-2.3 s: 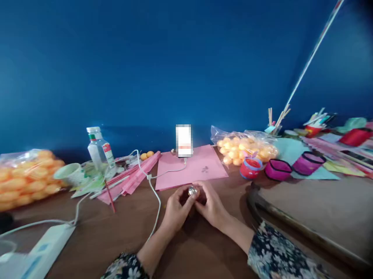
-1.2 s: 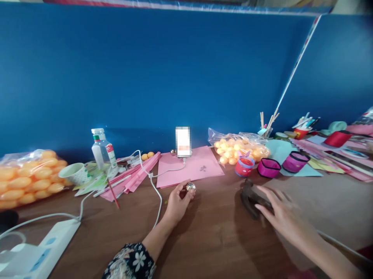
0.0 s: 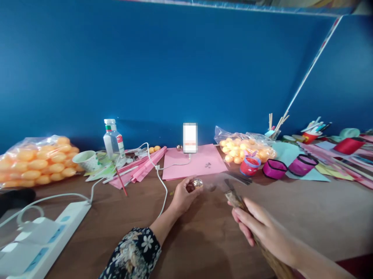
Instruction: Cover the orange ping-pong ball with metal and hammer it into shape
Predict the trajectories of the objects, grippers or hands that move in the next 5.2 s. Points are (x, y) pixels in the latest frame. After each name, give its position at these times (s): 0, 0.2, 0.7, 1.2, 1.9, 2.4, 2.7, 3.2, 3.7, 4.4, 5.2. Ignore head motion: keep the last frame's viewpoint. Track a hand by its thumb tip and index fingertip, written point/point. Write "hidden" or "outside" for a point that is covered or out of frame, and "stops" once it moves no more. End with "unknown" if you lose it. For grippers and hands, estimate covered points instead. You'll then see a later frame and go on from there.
claw hammer with wooden handle: (248, 219) (242, 213) (235, 209) (239, 211) (237, 213) (238, 213) (239, 212) stops
right hand: (237, 207)/(236, 216) (229, 202)/(230, 212) (224, 197)/(225, 208) (227, 200)/(227, 208) (224, 202)/(224, 210) (226, 202)/(226, 210) (228, 200)/(228, 209) (231, 198)/(229, 207) stops

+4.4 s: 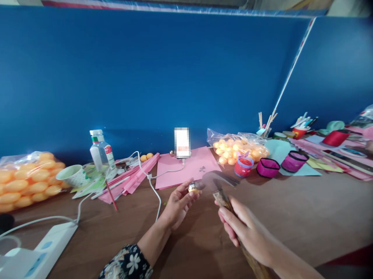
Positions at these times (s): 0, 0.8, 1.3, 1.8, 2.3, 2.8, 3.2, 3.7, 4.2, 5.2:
claw hammer with wooden handle: (234, 222) (234, 221) (236, 221) (234, 222) (237, 221) (234, 222) (238, 220) (268, 213) (278, 210) (320, 208)
left hand: (194, 192)/(193, 179) (191, 189)/(193, 182) (190, 189)/(191, 184) (191, 189)/(192, 186) (189, 188)/(190, 182) (188, 187)/(194, 188) stops
right hand: (223, 207)/(220, 214) (223, 206)/(220, 214) (224, 206)/(220, 214) (222, 208)/(220, 215) (224, 207)/(223, 217) (222, 206)/(222, 217) (227, 205)/(226, 218) (263, 214)/(255, 205) (277, 213)/(269, 206) (290, 201)/(282, 193)

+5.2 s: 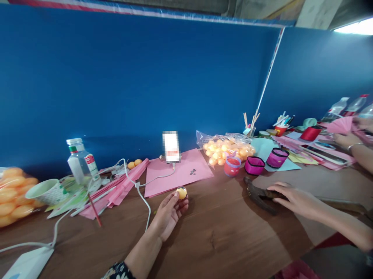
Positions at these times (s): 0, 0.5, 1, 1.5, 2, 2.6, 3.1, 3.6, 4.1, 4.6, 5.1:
claw hammer with wooden handle: (300, 201) (279, 194) stops
left hand: (179, 194)/(183, 192) (180, 194)/(183, 192) (179, 194)/(182, 192) (176, 193)/(176, 190) (176, 193)/(177, 189) (177, 193)/(178, 191) (177, 193)/(178, 189) (177, 194)/(177, 187) (177, 194)/(177, 185) (176, 194)/(176, 185) (177, 193)/(177, 189)
right hand: (275, 196)/(268, 190) (204, 180)/(202, 177) (195, 173)/(195, 175) (190, 185)/(189, 186) (189, 193)/(185, 193) (190, 192)/(188, 194) (189, 191)/(187, 194) (187, 192)/(187, 196) (187, 192)/(186, 193) (187, 194)/(186, 192) (186, 195)/(185, 191)

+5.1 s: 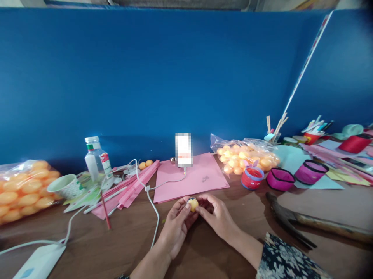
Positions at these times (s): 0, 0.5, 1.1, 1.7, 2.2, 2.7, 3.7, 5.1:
right hand: (199, 208)/(197, 202) (198, 208)/(197, 202) (199, 208)/(196, 202) (198, 208)/(197, 201) (199, 205)/(197, 201) (203, 201)/(198, 200) stops

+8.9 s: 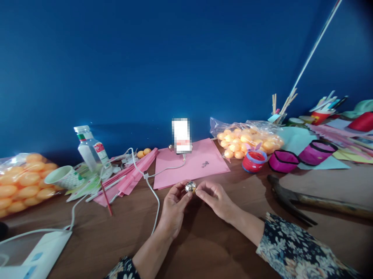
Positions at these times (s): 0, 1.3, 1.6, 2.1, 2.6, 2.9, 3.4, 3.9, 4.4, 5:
right hand: (198, 191)/(198, 195) (198, 191)/(198, 195) (198, 191)/(199, 196) (198, 192)/(199, 196) (197, 193)/(199, 196) (198, 192)/(198, 196) (198, 192)/(198, 195) (198, 192)/(199, 195) (195, 194)/(198, 190) (196, 197)/(191, 185)

